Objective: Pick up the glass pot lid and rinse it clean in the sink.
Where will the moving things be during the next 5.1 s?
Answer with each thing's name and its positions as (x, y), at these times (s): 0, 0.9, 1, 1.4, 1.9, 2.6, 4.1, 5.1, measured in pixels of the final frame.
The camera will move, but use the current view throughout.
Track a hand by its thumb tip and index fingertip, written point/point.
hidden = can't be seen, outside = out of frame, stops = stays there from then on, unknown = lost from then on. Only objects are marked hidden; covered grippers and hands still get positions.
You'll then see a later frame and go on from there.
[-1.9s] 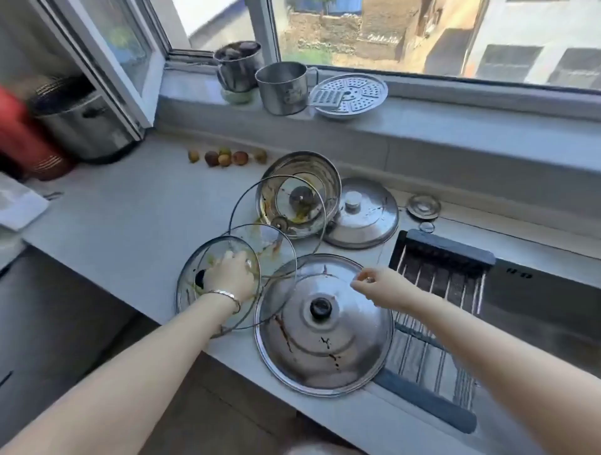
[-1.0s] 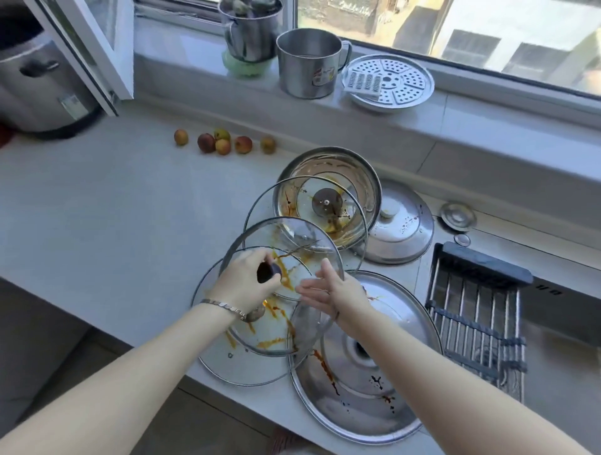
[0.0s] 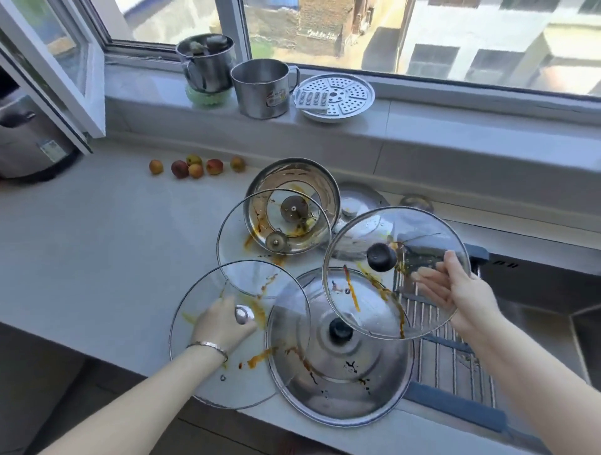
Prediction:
glass lid with black knob: (395, 272) outside outside outside outside outside outside outside
glass lid with silver knob: (240, 333) (421, 332) (424, 333) (433, 326) stops
left hand: (248, 318)/(235, 315) (439, 319)/(435, 307) (438, 319)/(435, 305) (447, 323)/(440, 305) (540, 257)/(568, 284) (535, 252)/(557, 278) (574, 272)/(573, 286) (572, 269)/(592, 286)
right hand: (444, 251)/(436, 266) outside outside outside outside outside outside/(598, 264) outside

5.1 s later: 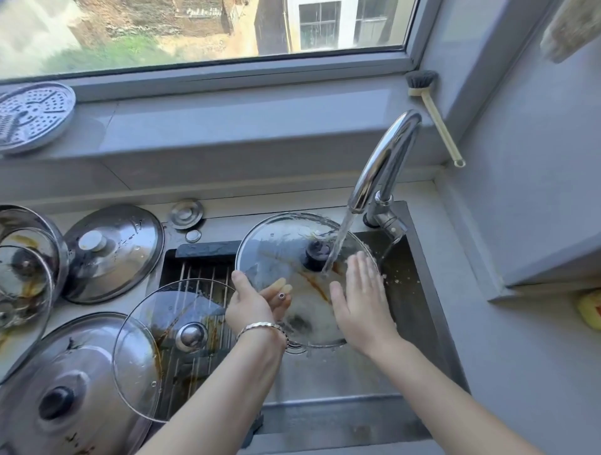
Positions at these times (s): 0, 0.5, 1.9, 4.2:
glass lid with black knob: (305, 280) (323, 297) (307, 293) (317, 283)
left hand: (238, 266)/(259, 278) (261, 257)/(282, 273) (249, 256)/(266, 270) (257, 243)/(276, 263)
right hand: (334, 279)/(354, 250) (325, 243)/(324, 222) (384, 234)/(380, 243) (394, 239)/(389, 248)

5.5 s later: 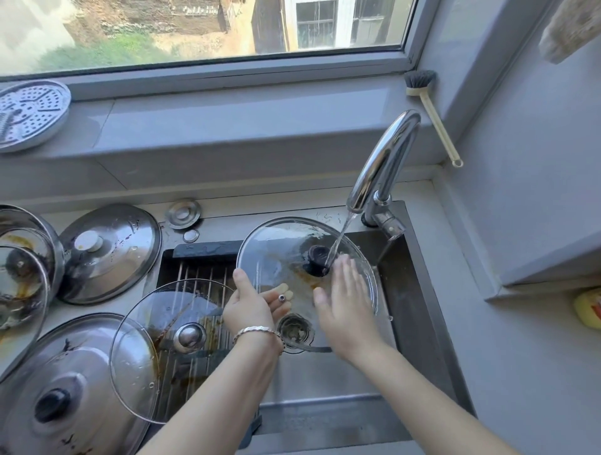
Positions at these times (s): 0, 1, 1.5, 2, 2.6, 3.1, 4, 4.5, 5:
glass lid with black knob: (307, 284) (331, 304) (342, 304) (333, 295) (333, 295) (335, 303) (300, 275) (287, 313) (321, 305)
left hand: (238, 264)/(262, 278) (292, 277)/(311, 299) (316, 294)/(324, 283) (282, 283)/(285, 264) (284, 285)/(286, 265) (280, 285)/(286, 272) (281, 262)/(295, 230) (259, 291)/(280, 273) (264, 274)/(274, 271)
right hand: (317, 284)/(340, 252) (371, 314)/(339, 290) (329, 264)/(318, 258) (298, 304)/(296, 264) (305, 287)/(316, 245) (301, 274)/(317, 234) (343, 304)/(331, 297) (326, 306)/(334, 280) (269, 312)/(264, 268)

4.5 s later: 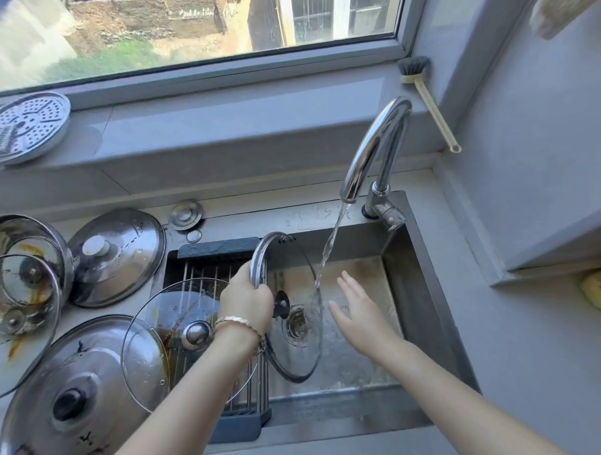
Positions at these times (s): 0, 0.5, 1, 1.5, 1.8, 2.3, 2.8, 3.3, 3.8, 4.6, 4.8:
glass lid with black knob: (287, 307) (319, 297) (321, 287) (327, 268) (313, 249) (308, 276) (345, 282) (322, 313) (317, 305) (300, 316) (285, 319)
left hand: (260, 286)/(279, 268) (264, 269)/(273, 265) (270, 257)/(273, 249) (277, 256)/(281, 240) (253, 245)/(260, 233) (265, 256)/(265, 247) (281, 303)/(302, 310) (308, 330)/(286, 268) (288, 290)/(304, 304) (235, 287)/(257, 306) (234, 286)/(255, 307)
right hand: (328, 298)/(335, 273) (270, 306)/(263, 263) (303, 255)/(320, 220) (295, 237)/(313, 198) (264, 288)/(252, 249) (365, 276)/(363, 279) (385, 231)/(378, 235) (367, 296)/(356, 311) (387, 243)/(375, 257) (394, 247)/(392, 239) (384, 233)/(378, 224)

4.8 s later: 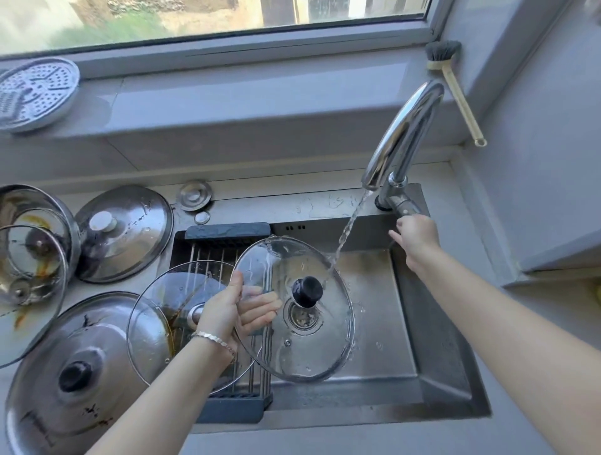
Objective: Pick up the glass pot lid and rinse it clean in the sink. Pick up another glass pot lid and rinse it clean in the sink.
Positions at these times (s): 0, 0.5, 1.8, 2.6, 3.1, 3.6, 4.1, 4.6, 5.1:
glass lid with black knob: (294, 308) (293, 307) (313, 330) (265, 290) (239, 294) (228, 296) stops
glass lid with silver knob: (195, 328) (195, 328) (191, 333) (59, 317) (55, 316) (241, 325) (357, 311) (334, 287) (335, 272)
left hand: (243, 271)/(264, 294) (284, 267)/(288, 292) (204, 320)/(206, 298) (57, 302)/(51, 290) (61, 300)/(48, 295) (261, 294)/(247, 277) (259, 280)/(298, 290) (254, 262)/(291, 272) (258, 247)/(296, 258)
right hand: (398, 226)/(392, 216) (310, 284)/(321, 273) (312, 309)/(317, 322) (218, 294)/(234, 276) (207, 291)/(221, 273) (350, 256)/(327, 279) (436, 250)/(418, 271) (393, 206)/(398, 234) (400, 215)/(402, 214)

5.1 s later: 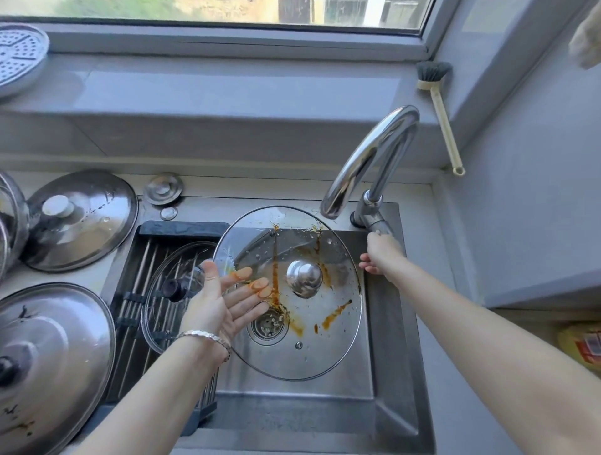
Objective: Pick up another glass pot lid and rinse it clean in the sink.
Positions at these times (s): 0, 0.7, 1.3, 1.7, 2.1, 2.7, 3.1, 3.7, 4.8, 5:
glass lid with silver knob: (286, 293) (297, 301) (303, 302) (298, 308) (300, 313) (294, 308) (296, 294) (284, 284) (267, 288) (267, 282)
left hand: (209, 256)/(251, 271) (225, 261)/(263, 278) (232, 260)/(267, 283) (231, 263)/(265, 291) (234, 268)/(271, 291) (238, 268)/(271, 291) (220, 254)/(257, 282) (197, 252)/(244, 271) (176, 286)/(224, 292) (182, 285)/(229, 289)
right hand: (372, 235)/(377, 234) (367, 225)/(382, 225) (242, 262)/(258, 223) (241, 262)/(262, 225) (274, 235)/(313, 218) (273, 232)/(327, 233) (233, 251)/(257, 212) (224, 290)/(224, 247) (289, 292)/(320, 255) (276, 310)/(296, 259)

